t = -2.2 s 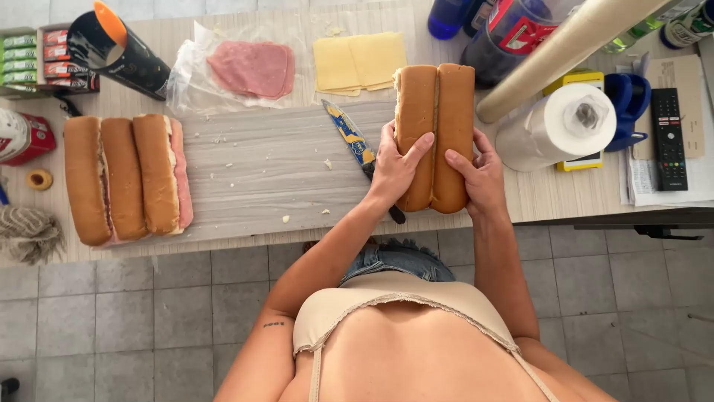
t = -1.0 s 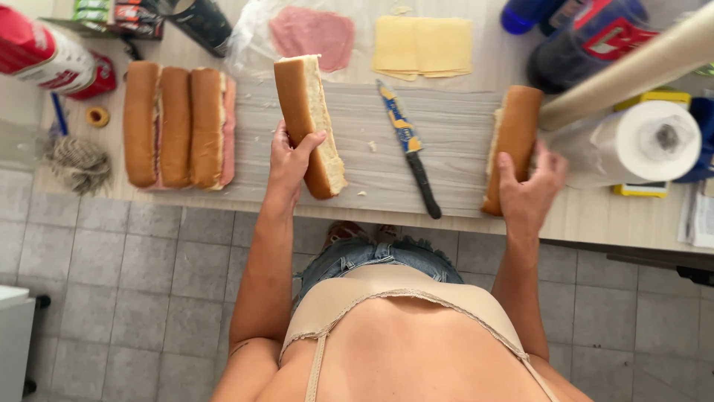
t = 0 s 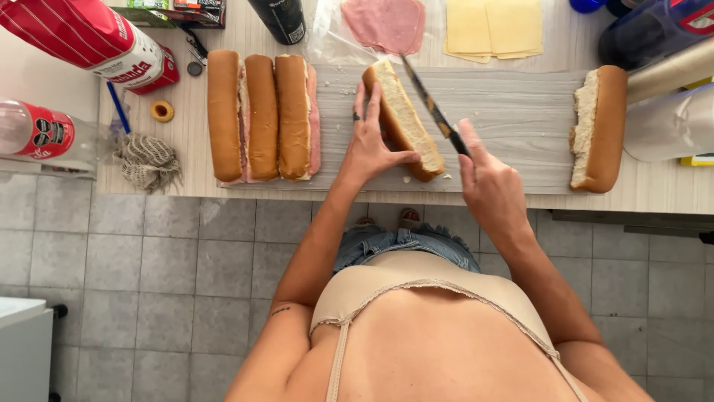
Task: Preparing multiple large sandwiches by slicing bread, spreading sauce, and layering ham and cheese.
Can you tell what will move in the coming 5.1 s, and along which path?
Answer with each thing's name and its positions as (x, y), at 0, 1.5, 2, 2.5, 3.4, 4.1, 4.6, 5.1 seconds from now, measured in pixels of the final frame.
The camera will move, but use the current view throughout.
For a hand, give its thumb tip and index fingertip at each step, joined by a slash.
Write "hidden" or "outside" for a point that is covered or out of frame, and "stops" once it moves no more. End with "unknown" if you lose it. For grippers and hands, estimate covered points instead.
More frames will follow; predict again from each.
knife with blue and yellow blade: (445, 128) (384, 98) (399, 118) (409, 129) (429, 153) (441, 170) (445, 182) (441, 165)
right hand: (465, 158)/(462, 123) (425, 135)/(413, 102) (434, 159)/(424, 127) (456, 170)/(431, 130) (470, 200)/(441, 158) (475, 219)/(449, 180) (474, 225)/(449, 192) (461, 201)/(453, 175)

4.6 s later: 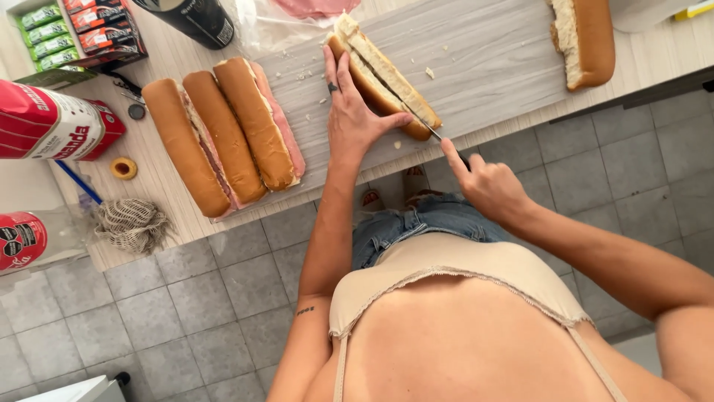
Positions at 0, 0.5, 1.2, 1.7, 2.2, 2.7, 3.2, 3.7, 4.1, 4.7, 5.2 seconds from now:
knife with blue and yellow blade: (438, 136) (427, 118) (413, 111) (439, 102) (446, 109) (492, 75) (500, 46) (487, 38) (493, 37) stops
black cup of sauce: (195, 17) (195, 17) (195, 17) (195, 17) (195, 17) (195, 17) outside outside outside (336, 49) (349, 53)
left hand: (417, 117)/(343, 53) (409, 113)/(337, 53) (385, 95)/(339, 56) (376, 97)/(337, 50) (371, 103)/(336, 47) (321, 60)/(286, 32) (227, 3)/(158, 20) outside outside (364, 78)/(293, 36) (376, 84)/(305, 40)
right hand: (482, 168)/(446, 144) (460, 149)/(444, 125) (445, 139)/(422, 115) (469, 134)/(458, 107) (468, 142)/(462, 115) (506, 114)/(509, 94) (512, 80)/(516, 59) (501, 62)/(507, 34) (397, 9)/outside outside outside

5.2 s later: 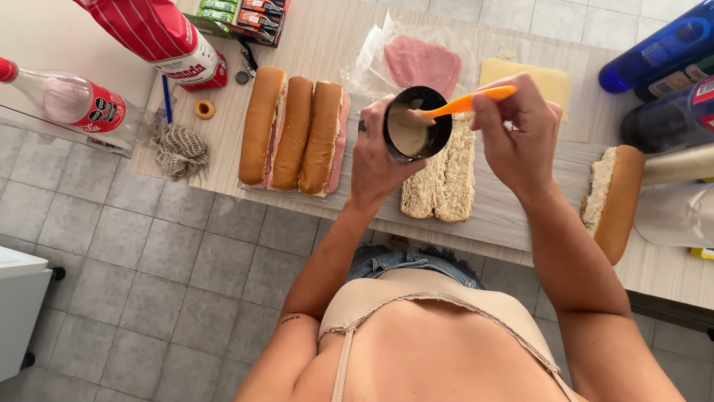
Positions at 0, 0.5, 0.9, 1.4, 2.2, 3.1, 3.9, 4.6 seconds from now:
black cup of sauce: (417, 125) (415, 127) (394, 127) (380, 129) (374, 127) (368, 130) stops
orange spatula: (460, 105) (466, 129) (524, 131) (475, 127) (481, 119) (506, 154) (458, 210) (506, 210)
left hand: (423, 157)/(392, 99) (423, 152)/(393, 102) (413, 150)/(370, 105) (402, 148)/(350, 105) (395, 149)/(344, 107) (391, 151)/(335, 111) (407, 219)/(383, 173) (410, 217)/(387, 175)
right hand: (479, 90)/(477, 94) (519, 123)/(506, 125) (592, 130)/(577, 139) (508, 135)/(500, 133) (524, 111)/(513, 118) (555, 158)/(541, 155) (496, 225)/(495, 212) (569, 223)/(542, 223)

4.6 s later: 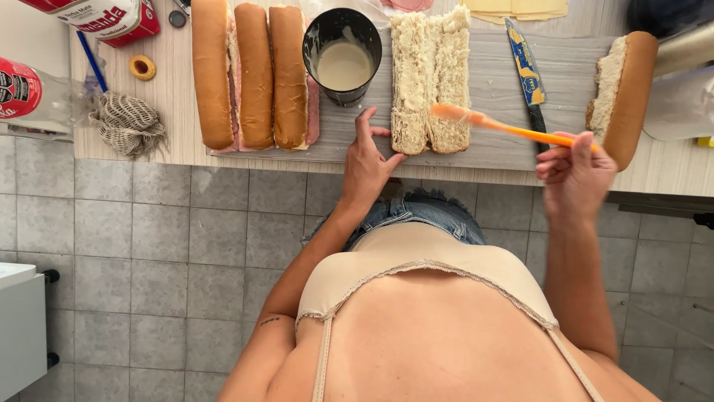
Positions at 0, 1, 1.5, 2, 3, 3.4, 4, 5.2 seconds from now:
black cup of sauce: (343, 57) (343, 57) (343, 57) (343, 57) (382, 44) (389, 43) (377, 51) (418, 49)
orange spatula: (513, 130) (495, 126) (456, 122) (566, 91) (438, 35) (464, 30) (551, 50) (499, 54)
left hand: (408, 155)/(376, 112) (402, 155)/(374, 111) (400, 156)/(376, 112) (378, 138)/(324, 108) (386, 80)/(346, 23) (394, 80)/(353, 17) (391, 76)/(341, 33) (428, 73)/(382, 18)
right hand: (587, 132)/(555, 137) (561, 132)/(547, 134) (501, 135)/(502, 122) (633, 111)/(629, 119) outside/(487, 16) (560, 7)/(531, 13) (648, 32)/(602, 50) (573, 49)/(538, 52)

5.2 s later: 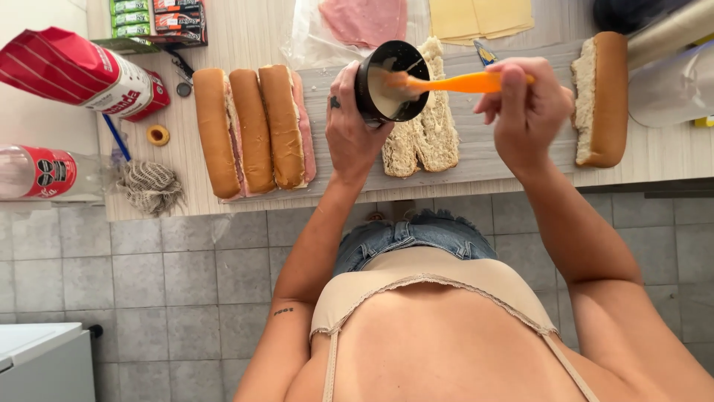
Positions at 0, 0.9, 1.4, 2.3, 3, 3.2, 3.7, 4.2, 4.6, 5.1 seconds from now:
black cup of sauce: (393, 84) (363, 88) (364, 93) (362, 98) (385, 91) (387, 93) (371, 95) (366, 96) stops
orange spatula: (455, 84) (528, 116) (507, 103) (499, 74) (457, 81) (441, 89) (547, 84) (479, 39) (487, 149) (476, 101)
left hand: (404, 105)/(353, 67) (375, 111)/(326, 79) (372, 121)/(327, 83) (371, 124)/(326, 90) (399, 109)/(351, 77) (398, 110)/(352, 78) (380, 118)/(337, 86) (374, 123)/(331, 87) (373, 122)/(330, 84) (373, 128)/(329, 84)
right hand: (516, 71)/(491, 76) (617, 94)/(581, 113) (568, 77)/(545, 91) (562, 56)/(543, 68) (522, 61)/(511, 68) (489, 59)/(471, 72) (648, 53)/(610, 82) (532, 31)/(516, 39) (534, 151)/(525, 150) (512, 108)/(505, 108)

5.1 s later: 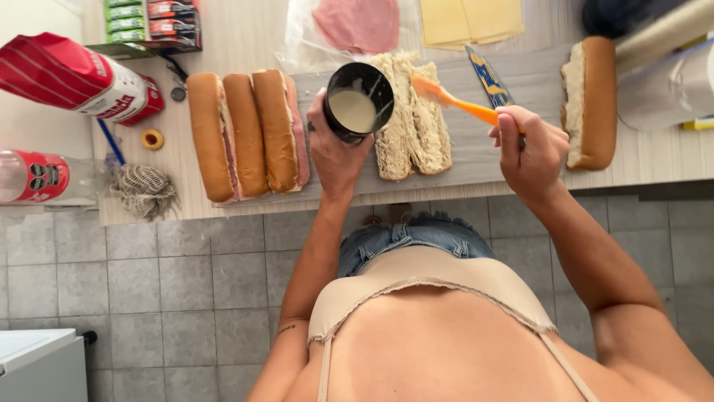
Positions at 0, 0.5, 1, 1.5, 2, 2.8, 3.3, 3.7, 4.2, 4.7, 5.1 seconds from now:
black cup of sauce: (358, 102) (361, 105) (370, 94) (340, 37) outside outside stops
orange spatula: (466, 107) (472, 107) (533, 69) (379, 25) outside outside outside stops
left hand: (367, 134)/(323, 91) (371, 134)/(326, 94) (378, 120)/(333, 88) (361, 72)/(301, 33) (269, 2)/outside (267, 1)/(200, 10) (307, 35)/(262, 37) (309, 90)/(289, 77) (324, 85)/(309, 73) (315, 87)/(299, 72) (321, 80)/(306, 67)
right hand: (503, 114)/(496, 114) (501, 124)/(498, 120) (637, 58)/(609, 69) outside (481, 65)/(476, 56) (508, 82)/(501, 83) (517, 91)/(511, 90) (506, 97)/(500, 97) (512, 103)/(506, 102) stops

